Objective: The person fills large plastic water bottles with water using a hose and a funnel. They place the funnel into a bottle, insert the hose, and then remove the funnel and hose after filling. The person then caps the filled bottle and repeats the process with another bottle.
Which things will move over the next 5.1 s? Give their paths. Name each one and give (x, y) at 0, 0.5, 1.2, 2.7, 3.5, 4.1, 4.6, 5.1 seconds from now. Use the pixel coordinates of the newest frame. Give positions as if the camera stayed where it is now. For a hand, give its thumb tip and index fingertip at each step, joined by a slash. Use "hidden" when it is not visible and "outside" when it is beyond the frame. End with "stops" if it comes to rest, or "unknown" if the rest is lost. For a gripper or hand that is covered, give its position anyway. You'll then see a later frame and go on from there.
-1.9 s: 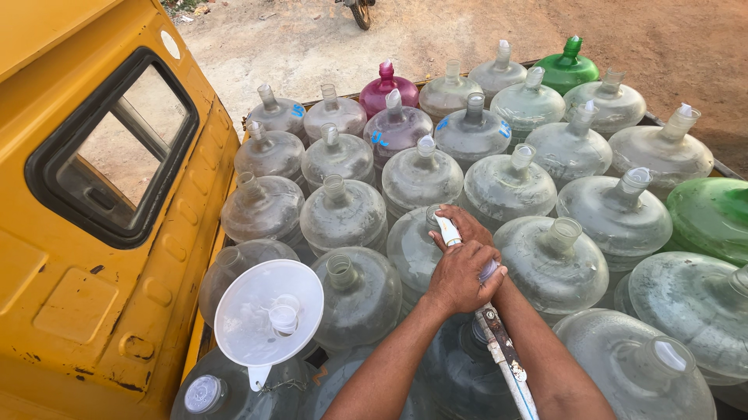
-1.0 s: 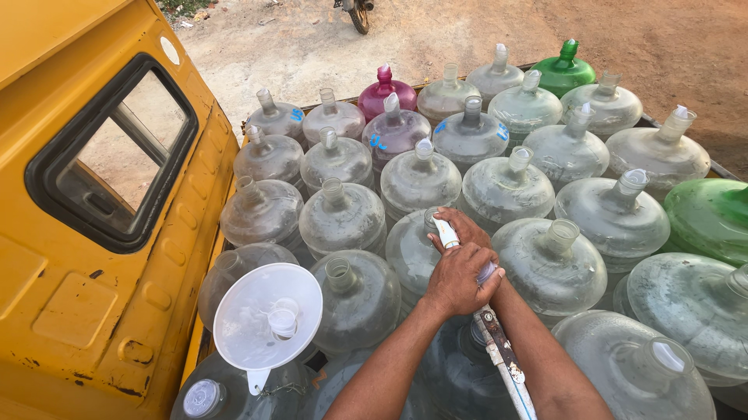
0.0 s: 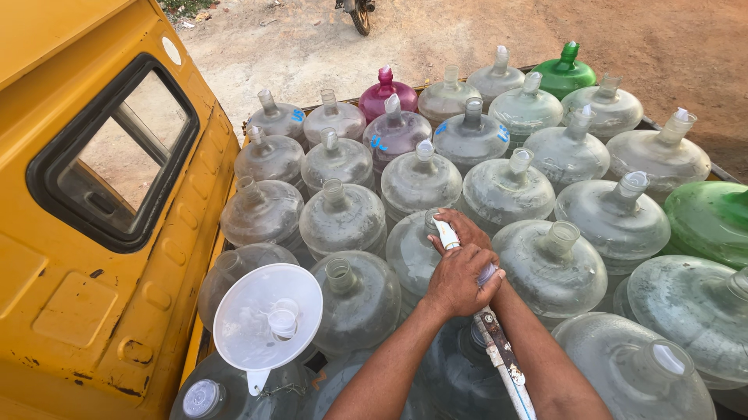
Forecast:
white pipe hose with valve: (485, 317) (485, 318) (485, 317) (475, 301) (487, 320) stops

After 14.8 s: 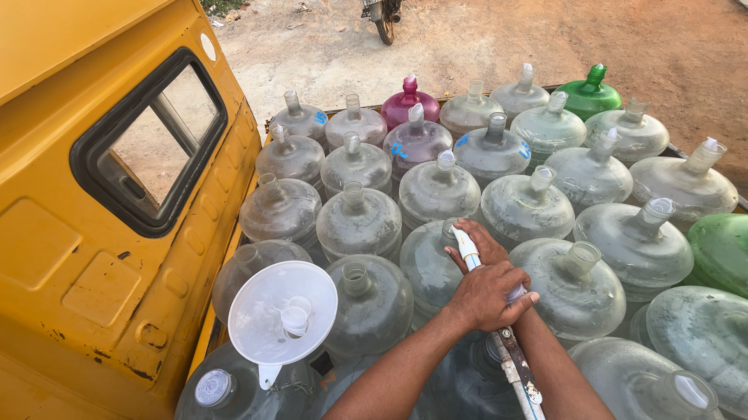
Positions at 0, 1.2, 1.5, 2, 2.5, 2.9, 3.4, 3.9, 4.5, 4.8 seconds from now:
right hand: (446, 253)/(457, 222) (446, 254)/(457, 226) (446, 254)/(457, 226) (446, 255)/(457, 226) (445, 254)/(457, 226) (444, 255)/(456, 227) (443, 259)/(455, 229) (444, 259)/(455, 229) (445, 267)/(452, 234) (449, 261)/(456, 234)

